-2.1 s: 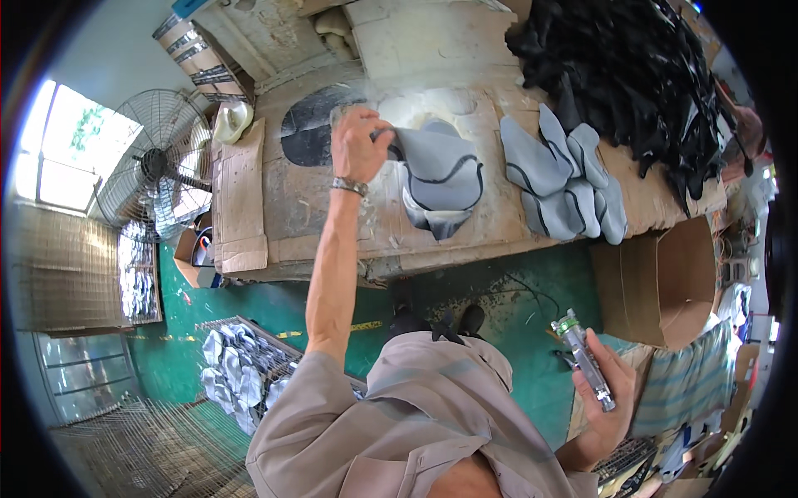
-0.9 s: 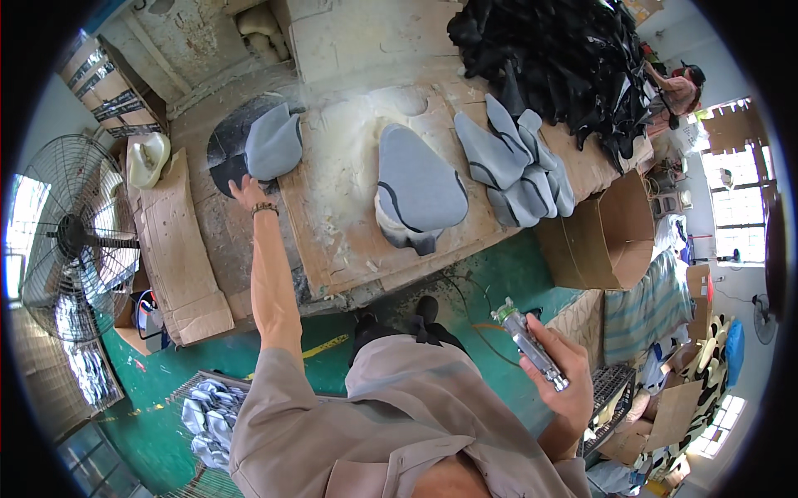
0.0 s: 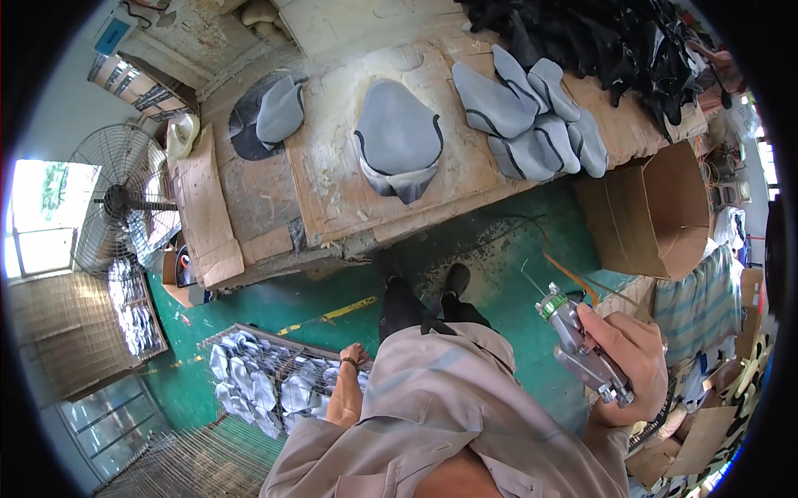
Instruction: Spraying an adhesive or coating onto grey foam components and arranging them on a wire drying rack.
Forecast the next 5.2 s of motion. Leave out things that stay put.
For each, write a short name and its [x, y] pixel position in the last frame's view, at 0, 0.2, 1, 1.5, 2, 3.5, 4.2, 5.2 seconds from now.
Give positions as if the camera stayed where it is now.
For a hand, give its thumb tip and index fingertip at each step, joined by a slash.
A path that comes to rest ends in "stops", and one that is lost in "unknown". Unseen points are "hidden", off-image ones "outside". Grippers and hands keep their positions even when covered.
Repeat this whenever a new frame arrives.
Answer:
metal spray gun with green collar: [581, 345] [595, 331] [379, 425] [430, 458] [539, 407] [607, 291] [576, 340] [636, 324]
left hand: [359, 341]/[360, 342] [358, 330]/[359, 327] [352, 328]/[353, 325] [341, 274]/[342, 270] [360, 157]/[355, 144] [328, 208]/[319, 199] [346, 286]/[343, 280] [370, 167]/[364, 159]
right hand: [587, 385]/[595, 298] [587, 369]/[603, 284] [401, 440]/[374, 389] [443, 467]/[433, 431] [539, 426]/[557, 375] [611, 342]/[618, 247] [579, 382]/[577, 304] [635, 354]/[647, 286]

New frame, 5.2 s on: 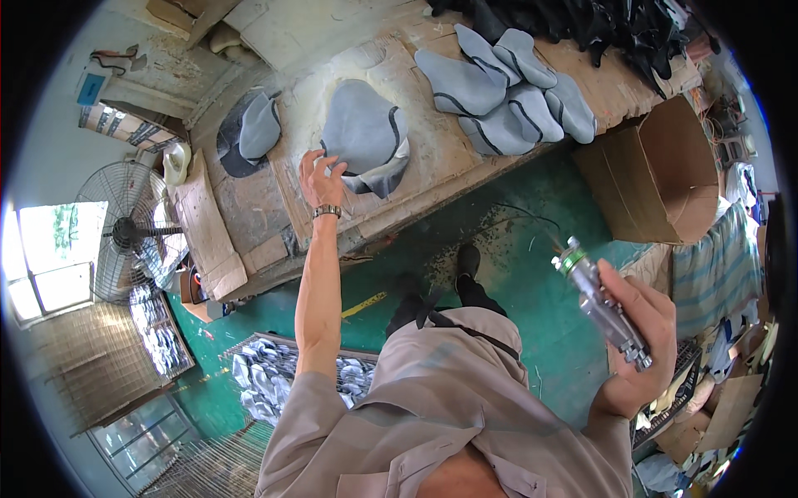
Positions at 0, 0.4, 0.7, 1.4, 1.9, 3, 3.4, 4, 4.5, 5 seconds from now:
metal spray gun with green collar: [602, 306] [564, 306] [469, 298] [353, 282] [388, 295] [373, 346] [287, 402] [348, 447] [480, 417] [569, 364]
grey foam saddle cover: [362, 127] [356, 120] [262, 152] [238, 145] [229, 148] stops
left hand: [342, 167]/[335, 160] [311, 140]/[304, 136] [233, 151]/[228, 148] [223, 173]/[217, 166] [262, 214]/[260, 211] [346, 312]/[346, 308] [352, 322]/[353, 318] [345, 304]/[346, 300] [334, 176]/[327, 165] [336, 165]/[329, 154]
right hand: [602, 345]/[617, 258] [576, 335]/[567, 262] [488, 320]/[465, 259] [373, 309]/[349, 248] [389, 321]/[398, 247] [400, 365]/[349, 297] [309, 422]/[260, 367] [372, 467]/[327, 420] [486, 437]/[485, 384] [573, 389]/[579, 323]

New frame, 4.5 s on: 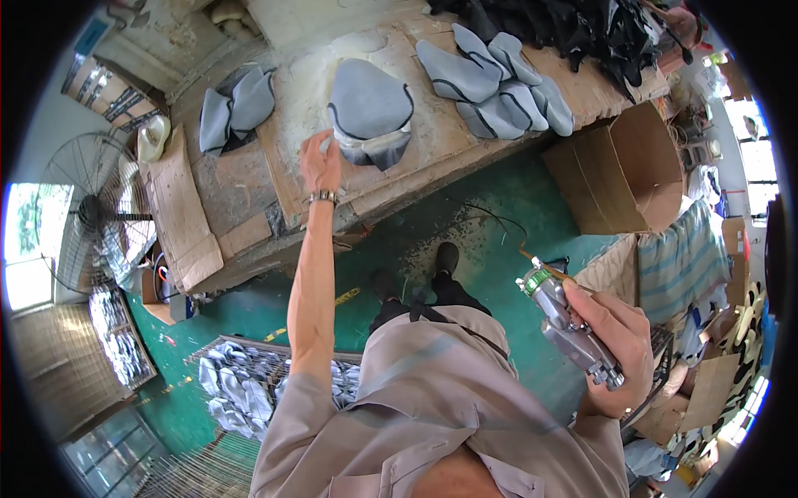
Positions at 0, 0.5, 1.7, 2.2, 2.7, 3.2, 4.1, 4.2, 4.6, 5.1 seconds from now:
metal spray gun with green collar: [571, 326] [620, 272] [583, 124] [605, 202] [640, 222] [586, 251] [401, 244] [386, 246] [390, 233] [501, 167]
grey foam saddle cover: [369, 100] [369, 100] [369, 100] [369, 100] [369, 100] [365, 92] [144, 130] [186, 140] [184, 162] [184, 162]
left hand: [336, 143]/[330, 132] [335, 136]/[329, 125] [323, 247]/[318, 242] [317, 199]/[310, 194] [342, 136]/[335, 121] [333, 109]/[329, 105] [127, 145]/[122, 142] [179, 166]/[175, 160] [208, 184]/[201, 180] [172, 210]/[164, 217]
right hand: [573, 355]/[578, 279] [623, 300]/[622, 232] [600, 152]/[573, 103] [617, 214]/[601, 147] [648, 237]/[639, 183] [592, 268]/[584, 217] [405, 261]/[399, 215] [388, 266]/[384, 218] [396, 255]/[385, 197] [506, 197]/[492, 116]

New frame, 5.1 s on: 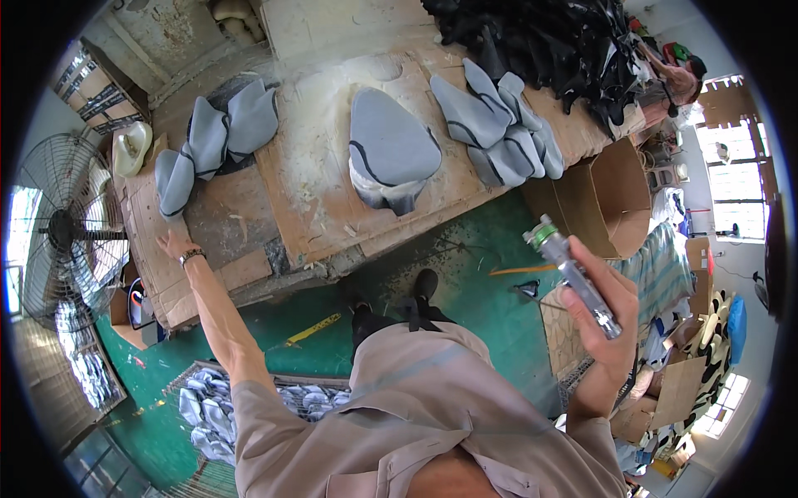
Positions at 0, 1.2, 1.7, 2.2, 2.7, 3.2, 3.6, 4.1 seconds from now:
metal spray gun with green collar: [575, 278] [578, 344] [509, 421] [570, 384] [622, 306] [635, 264] [624, 276] [628, 275]
left hand: [169, 230]/[159, 236] [337, 328]/[336, 324] [339, 342]/[340, 339] [348, 243]/[342, 235] [358, 173]/[349, 159] [361, 175]/[352, 160] [320, 187]/[298, 182] [330, 267]/[323, 261]
right hand: [571, 296]/[578, 240] [586, 353]/[585, 307] [518, 428]/[514, 391] [573, 398]/[572, 362] [626, 316]/[622, 282] [640, 288]/[632, 238] [628, 291]/[623, 253] [636, 294]/[628, 249]

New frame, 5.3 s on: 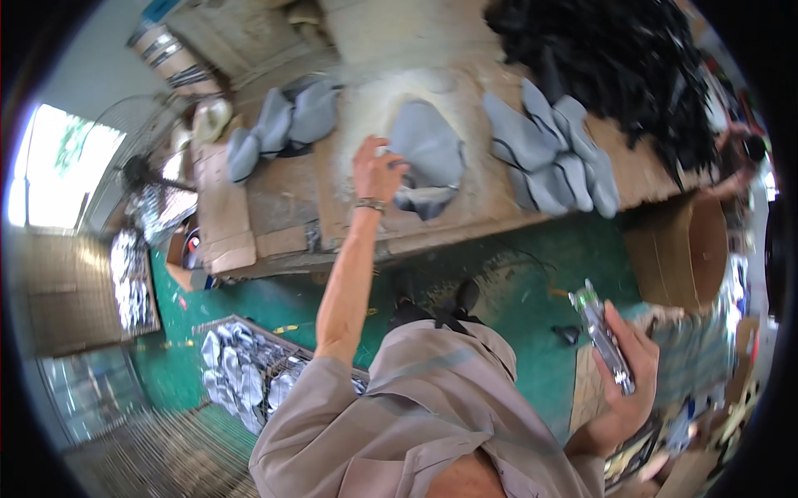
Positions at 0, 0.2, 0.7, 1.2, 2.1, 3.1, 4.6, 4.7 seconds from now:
metal spray gun with green collar: [603, 339] [576, 342] [510, 321] [459, 306] [433, 283] [578, 342] [474, 435] [482, 434]
grey foam saddle cover: [426, 144] [423, 144] [295, 181] [276, 190] [250, 223] [242, 221] stops
left hand: [403, 169]/[399, 160] [381, 141]/[376, 132] [280, 204]/[272, 193] [248, 195]/[244, 186] [243, 261]/[239, 249] [342, 332]/[337, 324] [352, 230]/[351, 220] [358, 218]/[355, 207]
right hand: [602, 355]/[613, 305] [576, 357]/[581, 310] [512, 336]/[511, 284] [463, 323]/[459, 268] [444, 306]/[431, 243] [580, 359]/[587, 309] [474, 455]/[487, 405] [481, 453]/[495, 403]

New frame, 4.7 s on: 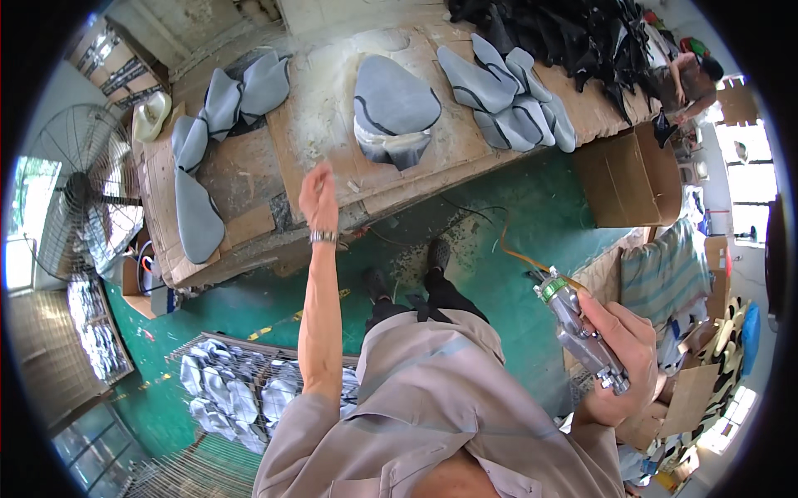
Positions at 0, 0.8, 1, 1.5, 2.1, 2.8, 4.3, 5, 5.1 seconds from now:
metal spray gun with green collar: [582, 332] [646, 215] [647, 184] [637, 179] [639, 205] [650, 215] [577, 175] [637, 212] [633, 221]
grey foam saddle cover: [395, 96] [395, 96] [395, 96] [395, 96] [395, 96] [395, 96] [244, 208] [237, 210] [237, 210]
left hand: [333, 177]/[328, 167] [354, 130]/[348, 116] [357, 131]/[350, 117] [327, 133]/[311, 131] [323, 227]/[315, 222] [380, 129]/[372, 111] [230, 241]/[224, 228] [274, 284]/[258, 275] [300, 292]/[289, 283]
right hand: [581, 358]/[590, 289] [653, 229]/[641, 194] [665, 203]/[637, 164] [644, 200]/[632, 156] [640, 226]/[628, 183] [658, 230]/[650, 182] [587, 197]/[571, 140] [644, 232]/[630, 193] [644, 237]/[629, 199]

